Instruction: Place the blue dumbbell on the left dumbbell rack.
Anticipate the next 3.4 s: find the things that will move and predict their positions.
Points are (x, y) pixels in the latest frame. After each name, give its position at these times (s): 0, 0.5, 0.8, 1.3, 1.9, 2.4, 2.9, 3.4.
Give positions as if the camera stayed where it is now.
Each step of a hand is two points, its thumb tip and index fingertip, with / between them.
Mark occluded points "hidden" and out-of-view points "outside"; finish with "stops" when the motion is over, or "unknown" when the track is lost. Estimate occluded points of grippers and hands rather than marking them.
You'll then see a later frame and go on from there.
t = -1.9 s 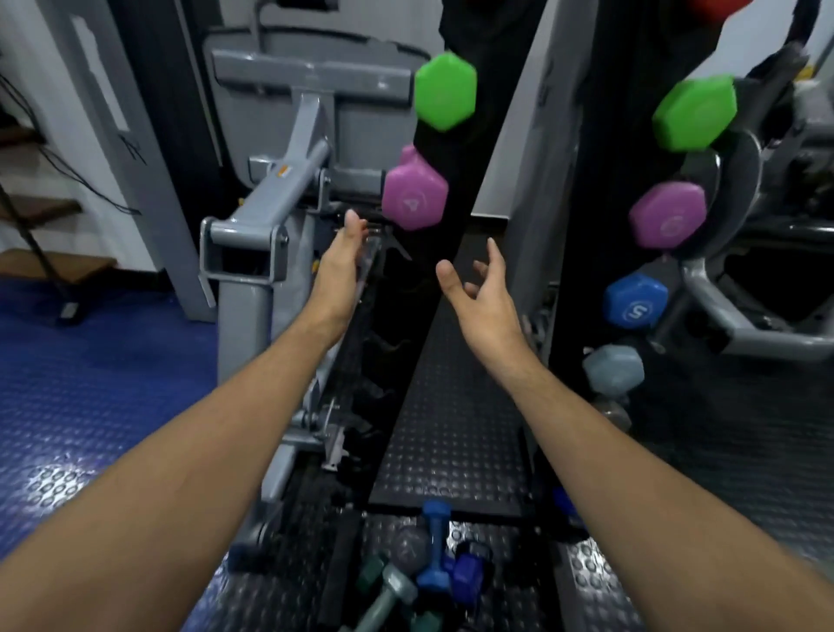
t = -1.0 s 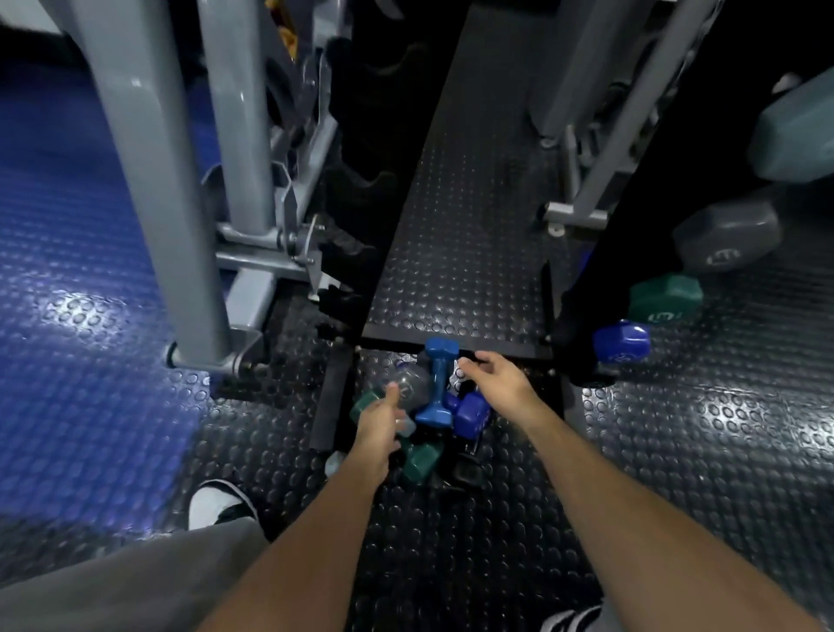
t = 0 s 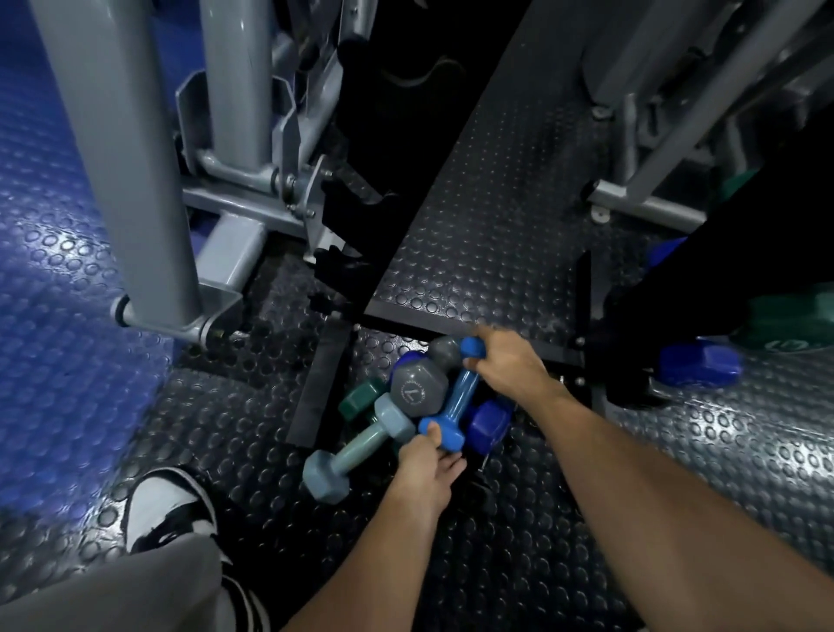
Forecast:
blue dumbbell: (457, 395) (493, 403) (519, 343) hidden hidden hidden hidden hidden
left hand: (443, 429)/(448, 436) (441, 417)/(438, 418) (466, 390)/(433, 342) unknown
right hand: (469, 362)/(473, 343) (523, 363)/(540, 354) (568, 286)/(581, 291) unknown

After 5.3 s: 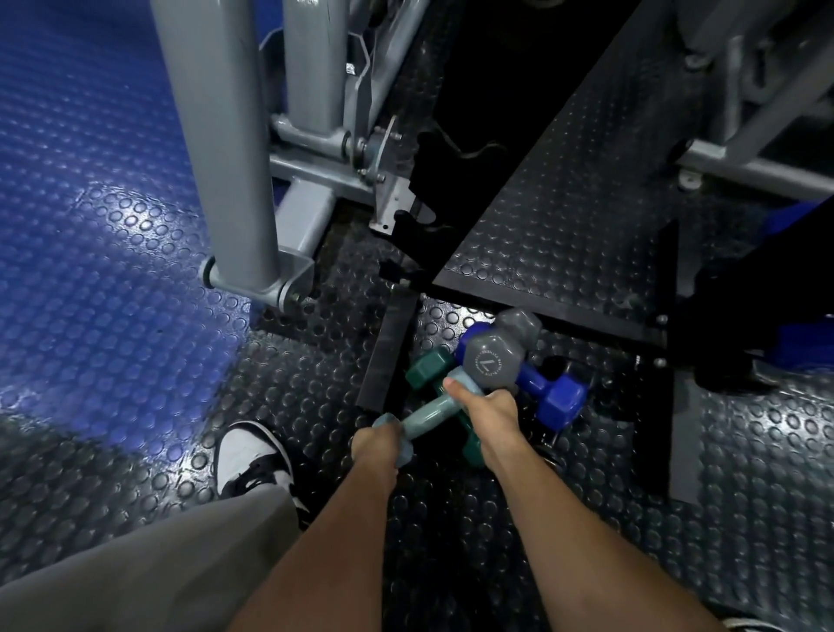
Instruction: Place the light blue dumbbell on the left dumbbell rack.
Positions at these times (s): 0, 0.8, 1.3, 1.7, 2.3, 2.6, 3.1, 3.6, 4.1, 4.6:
light blue dumbbell: (427, 417) (452, 329) hidden hidden hidden hidden hidden outside outside outside
left hand: (403, 425)/(400, 430) (396, 308)/(396, 324) unknown
right hand: (441, 383)/(458, 392) (505, 281)/(512, 337) outside unknown

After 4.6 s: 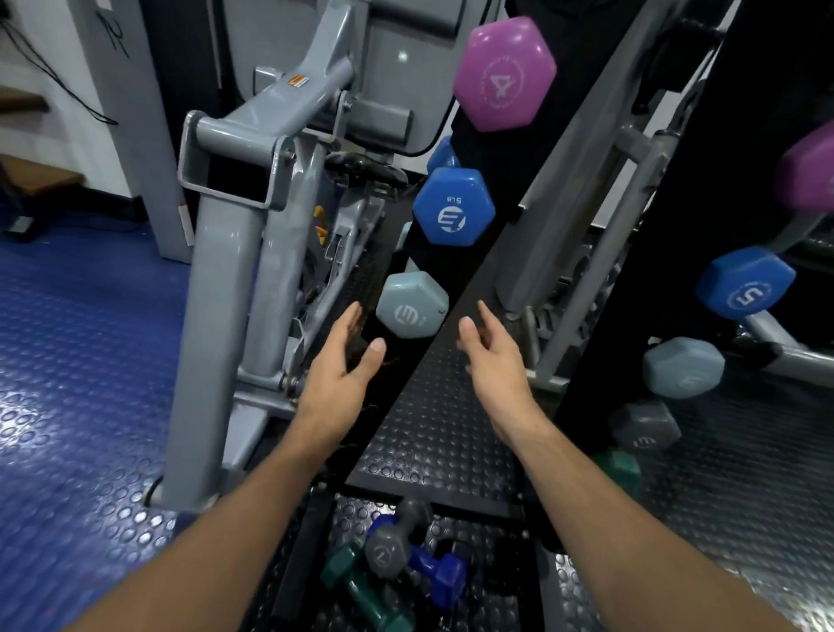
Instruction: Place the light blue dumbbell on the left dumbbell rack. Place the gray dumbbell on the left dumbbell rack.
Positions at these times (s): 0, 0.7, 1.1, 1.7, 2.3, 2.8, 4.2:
gray dumbbell: (396, 539) (396, 539) (396, 528) (402, 523) (381, 495) (308, 425) (366, 331)
left hand: (386, 340)/(360, 302) (403, 537)/(380, 534) (416, 531)/(371, 549) (405, 531)/(382, 534) (389, 506)/(385, 487) (351, 482)/(316, 436) (376, 384)/(363, 297)
right hand: (461, 317)/(480, 300) (432, 492)/(440, 494) (418, 509)/(429, 505) (419, 504)/(424, 504) (406, 471)/(413, 479) (430, 379)/(417, 387) (438, 330)/(421, 326)

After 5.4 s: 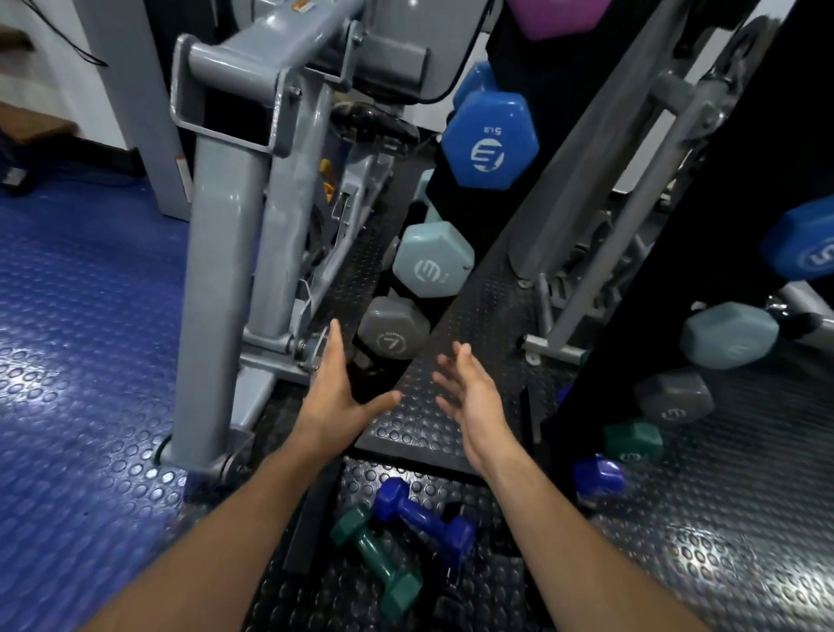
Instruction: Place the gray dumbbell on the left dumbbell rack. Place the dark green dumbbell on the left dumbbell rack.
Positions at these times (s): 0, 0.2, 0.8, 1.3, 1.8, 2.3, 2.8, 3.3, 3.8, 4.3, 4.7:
dark green dumbbell: (375, 560) (375, 560) (375, 560) (375, 560) (381, 556) (383, 545) (334, 461) (275, 443) (243, 365) (332, 326) (351, 330)
left hand: (408, 390)/(336, 315) (394, 442)/(322, 381) (402, 561)/(386, 525) (384, 533)/(361, 501) (374, 535)/(355, 509) (366, 517)/(353, 508) (302, 452)/(302, 455) (251, 472)/(268, 457) (262, 390)/(241, 381) (355, 349)/(328, 339) (374, 368)/(345, 348)
right hand: (463, 348)/(451, 343) (462, 411)/(457, 409) (482, 513)/(484, 504) (430, 574)/(435, 578) (382, 613)/(421, 552) (392, 597)/(416, 542) (377, 457)/(401, 432) (322, 380)/(315, 400) (424, 366)/(403, 365) (434, 331)/(412, 327) (437, 332)/(407, 329)

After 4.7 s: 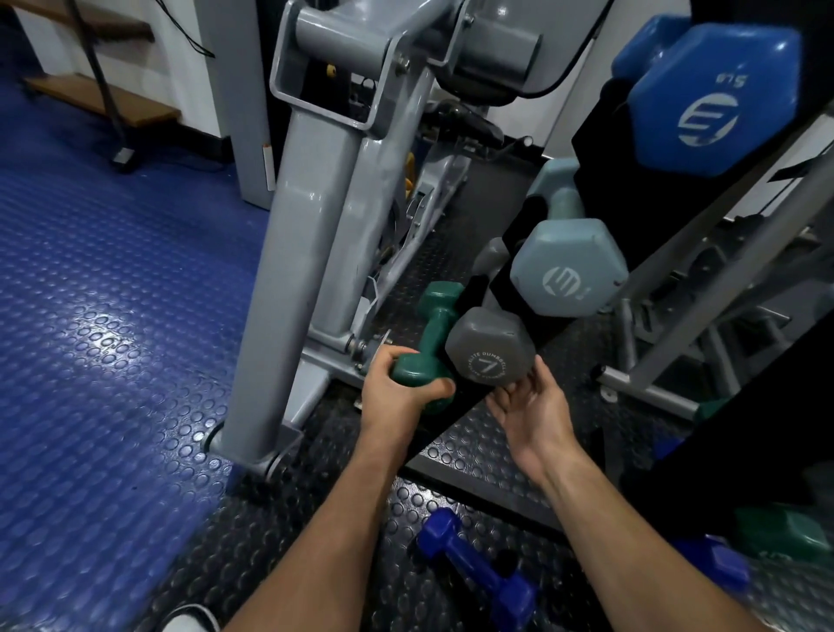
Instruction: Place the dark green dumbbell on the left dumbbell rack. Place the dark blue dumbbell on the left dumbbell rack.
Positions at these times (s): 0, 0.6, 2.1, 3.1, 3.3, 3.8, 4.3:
dark green dumbbell: (431, 341) (443, 370) (440, 387) stops
dark blue dumbbell: (474, 566) (474, 566) (477, 569) (357, 442) (370, 409) (403, 392) (404, 421)
left hand: (454, 390)/(421, 361) (478, 415)/(454, 349) (455, 538)/(434, 530) (361, 393)/(343, 383) (382, 360)/(365, 346) (402, 328)/(410, 344) (410, 325)/(418, 355)
right hand: (532, 357)/(495, 348) (525, 357)/(491, 348) (499, 585)/(534, 584) (369, 495)/(365, 494) (372, 454)/(368, 456) (385, 422)/(413, 436) (385, 419)/(424, 441)

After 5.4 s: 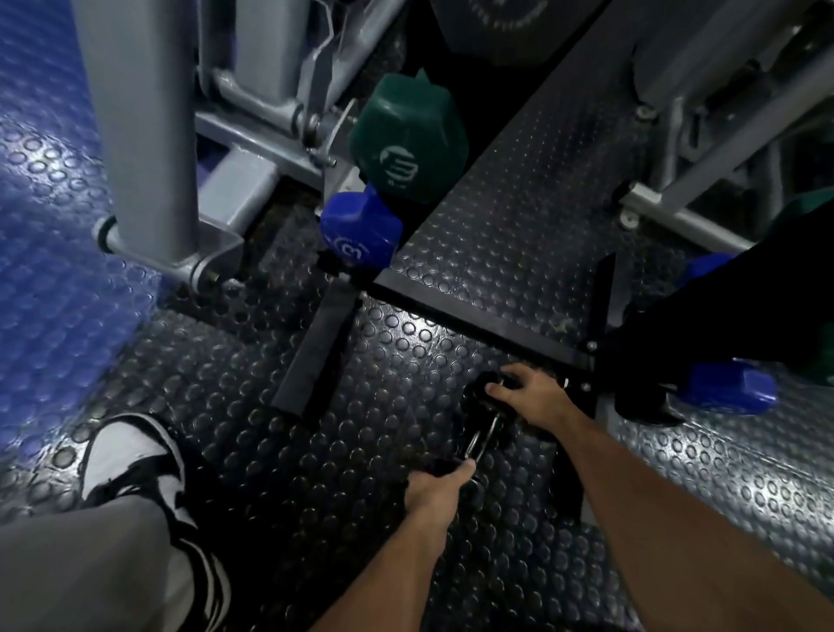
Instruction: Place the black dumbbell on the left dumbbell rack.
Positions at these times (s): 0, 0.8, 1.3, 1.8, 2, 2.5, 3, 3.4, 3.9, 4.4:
black dumbbell: (480, 438) (442, 429) (287, 340) (278, 228) (298, 221) (319, 209) (330, 212) (333, 256) (341, 266) (325, 266)
left hand: (482, 457)/(446, 475) (424, 457)/(403, 457) (272, 319)/(254, 325) (300, 183)/(283, 171) (324, 176)/(315, 164) (349, 166)/(343, 158) (364, 145)/(372, 166) (362, 155)/(371, 175) (338, 139)/(351, 197) (318, 100)/(337, 200)
right hand: (485, 388)/(500, 373) (467, 384)/(485, 387) (354, 331)/(375, 332) (313, 288)/(320, 299) (315, 277)/(326, 289) (308, 256)/(326, 254) (320, 254)/(338, 268) (319, 257)/(329, 256) (333, 278)/(350, 272) (451, 325)/(489, 296)

